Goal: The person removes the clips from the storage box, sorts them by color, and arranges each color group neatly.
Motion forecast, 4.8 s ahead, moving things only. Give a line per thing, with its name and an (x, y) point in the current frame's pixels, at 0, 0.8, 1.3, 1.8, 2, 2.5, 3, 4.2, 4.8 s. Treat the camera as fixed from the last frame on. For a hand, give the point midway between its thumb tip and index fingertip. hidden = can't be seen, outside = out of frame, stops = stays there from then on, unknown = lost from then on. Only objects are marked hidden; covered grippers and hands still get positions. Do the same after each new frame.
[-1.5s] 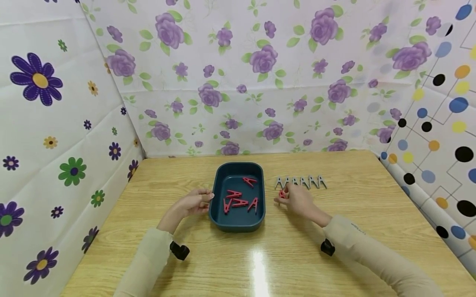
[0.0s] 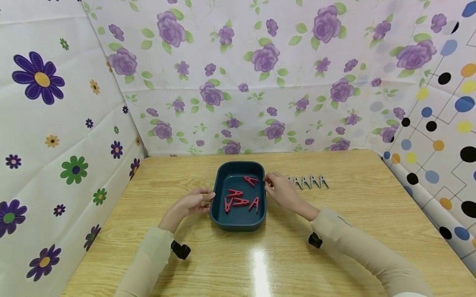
red clip: (251, 180) (251, 180) (249, 179) (247, 178) (247, 178) (244, 178) (244, 175) (257, 169) (271, 172)
right hand: (261, 181) (251, 178) (245, 179) (246, 180) (247, 182) (247, 183) (242, 176) (253, 171) (266, 174)

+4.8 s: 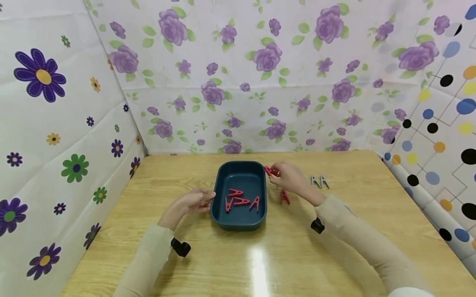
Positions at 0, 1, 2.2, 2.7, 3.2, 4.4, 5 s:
red clip: (271, 172) (286, 183) (294, 192) (294, 193) (294, 195) hidden hidden
right hand: (267, 174) (282, 187) (291, 197) (290, 198) (290, 198) (271, 178) (258, 181)

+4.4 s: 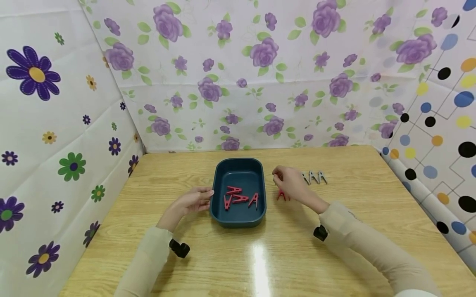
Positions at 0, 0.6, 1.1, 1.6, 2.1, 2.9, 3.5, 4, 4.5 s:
red clip: (254, 200) (254, 200) (254, 200) (251, 203) hidden hidden (245, 195) (249, 185) (253, 179)
right hand: (269, 174) (256, 177) (247, 186) (245, 202) (249, 202) (245, 200) (245, 197) (246, 186) (251, 181)

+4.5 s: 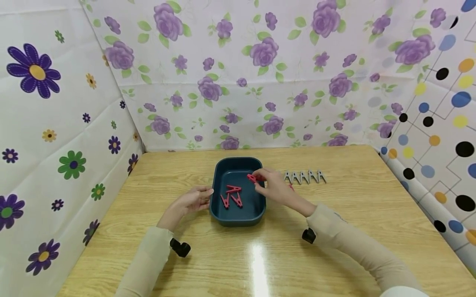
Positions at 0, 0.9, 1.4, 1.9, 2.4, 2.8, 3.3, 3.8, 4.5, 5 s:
red clip: (253, 178) (271, 176) (286, 180) (295, 182) (301, 185) (301, 188) stops
right hand: (251, 180) (268, 177) (281, 182) (289, 185) (296, 190) (297, 193) (297, 190) (294, 180) (278, 176) (267, 174)

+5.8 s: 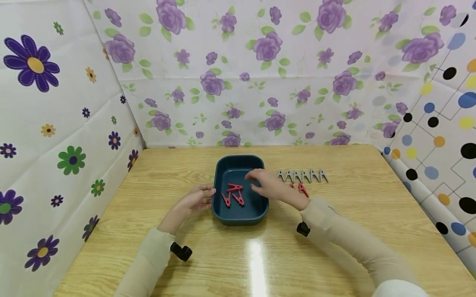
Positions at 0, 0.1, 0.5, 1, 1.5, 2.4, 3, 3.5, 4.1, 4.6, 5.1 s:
red clip: (239, 198) (239, 198) (239, 198) (238, 201) (240, 200) (243, 186) (261, 179) (276, 178) (292, 183) (303, 185) (313, 188)
right hand: (245, 182) (242, 185) (238, 192) (238, 197) (238, 197) (244, 188) (259, 182) (274, 179) (291, 185) (300, 189) (310, 194)

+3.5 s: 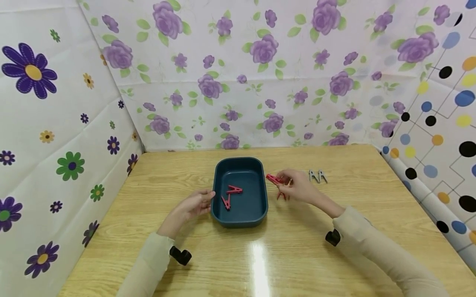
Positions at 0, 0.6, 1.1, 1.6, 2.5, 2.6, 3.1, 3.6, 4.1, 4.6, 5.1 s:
red clip: (274, 180) (292, 184) (302, 186) (313, 189) hidden hidden hidden (312, 191) stops
right hand: (273, 180) (290, 186) (299, 190) (309, 195) (300, 178) (297, 175) (279, 173) (256, 174) (237, 187) (229, 194) (226, 196)

